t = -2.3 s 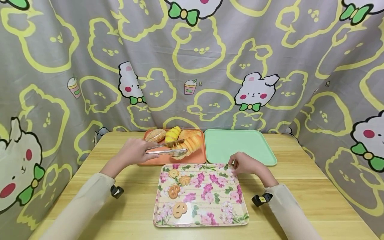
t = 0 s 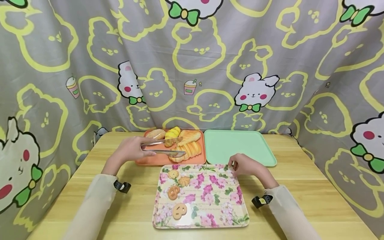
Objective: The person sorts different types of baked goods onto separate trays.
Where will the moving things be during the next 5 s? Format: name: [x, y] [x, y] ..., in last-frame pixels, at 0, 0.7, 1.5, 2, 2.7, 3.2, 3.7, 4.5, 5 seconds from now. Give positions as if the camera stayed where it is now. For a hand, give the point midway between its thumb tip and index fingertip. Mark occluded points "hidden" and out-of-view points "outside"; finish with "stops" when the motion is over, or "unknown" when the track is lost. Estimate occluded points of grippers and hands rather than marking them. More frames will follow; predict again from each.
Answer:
metal tongs: [162, 147] [171, 154] [169, 169] [172, 166] [173, 165] [174, 163] [176, 163] stops
flower-shaped cookie: [184, 181] [184, 181] [184, 181] [186, 175] [185, 171] [189, 167] stops
left hand: [155, 149] [165, 156] [161, 169] [164, 167] [165, 167] [167, 165] stops

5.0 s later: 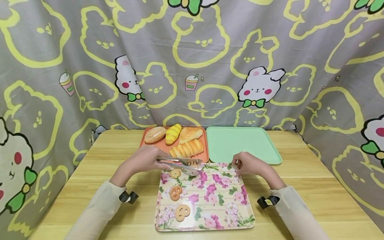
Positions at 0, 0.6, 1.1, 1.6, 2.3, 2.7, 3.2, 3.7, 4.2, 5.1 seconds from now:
metal tongs: [179, 164] [192, 143] [206, 131] [207, 131] [201, 130] [186, 133] [165, 153] [159, 162] [158, 166] [162, 165]
flower-shaped cookie: [193, 165] [202, 143] [215, 132] stops
left hand: [171, 167] [184, 146] [200, 134] [199, 136] [197, 131] [180, 136] [158, 155] [151, 163] [150, 167] [154, 167]

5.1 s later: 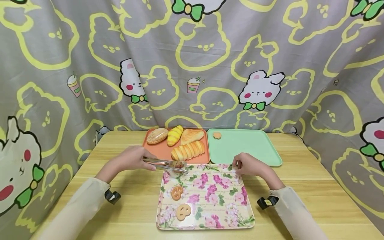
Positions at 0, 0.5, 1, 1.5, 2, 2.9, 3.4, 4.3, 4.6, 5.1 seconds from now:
metal tongs: [164, 165] [167, 161] [175, 153] [191, 142] [206, 135] [209, 139] [204, 136] [174, 151] [164, 164] [163, 179]
small round cookie: [178, 167] [180, 164] [189, 156] [202, 144] [217, 140] [217, 147] stops
left hand: [156, 166] [159, 163] [167, 155] [183, 143] [202, 137] [204, 141] [199, 138] [166, 153] [155, 165] [152, 178]

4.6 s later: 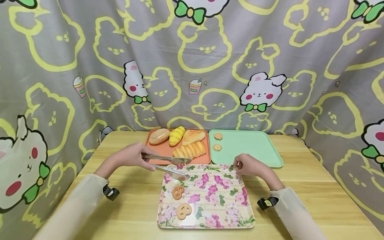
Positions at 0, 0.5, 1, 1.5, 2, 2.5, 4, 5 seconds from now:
metal tongs: [166, 164] [165, 178] [166, 177] [169, 172] [171, 171] [173, 168] [189, 152] [179, 163]
darker pretzel-shaped cookie: [178, 192] [178, 192] [180, 185] [183, 176] [185, 174] [186, 170] [196, 174] [196, 174]
left hand: [157, 164] [154, 177] [156, 177] [160, 173] [163, 173] [164, 171] [180, 154] [170, 164]

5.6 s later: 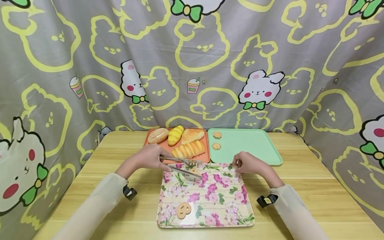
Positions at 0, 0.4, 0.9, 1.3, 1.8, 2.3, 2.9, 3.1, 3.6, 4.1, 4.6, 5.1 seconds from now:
metal tongs: [181, 165] [181, 165] [182, 166] [181, 165] [183, 166] [189, 166] [186, 166] [185, 164] [190, 154] [209, 147] [214, 149] [214, 148]
darker pretzel-shaped cookie: [194, 171] [193, 168] [195, 169] [195, 169] [200, 170] [200, 170] [199, 167] [198, 166] [202, 156] [218, 151] [221, 153] [218, 156]
left hand: [172, 167] [174, 167] [174, 169] [173, 168] [175, 169] [181, 167] [178, 169] [177, 168] [181, 156] [201, 149] [208, 150] [207, 150]

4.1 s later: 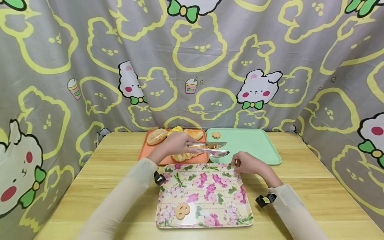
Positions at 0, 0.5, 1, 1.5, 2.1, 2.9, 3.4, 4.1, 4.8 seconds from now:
metal tongs: [207, 147] [212, 149] [212, 148] [200, 147] [178, 171] [170, 191] [171, 189] [176, 181] [181, 166]
lighter pretzel-shaped cookie: [182, 211] [182, 211] [182, 211] [182, 211] [182, 211] [184, 208] [186, 201] [190, 188] [197, 171]
left hand: [199, 149] [206, 150] [206, 150] [193, 149] [170, 171] [159, 190] [161, 188] [166, 183] [173, 168]

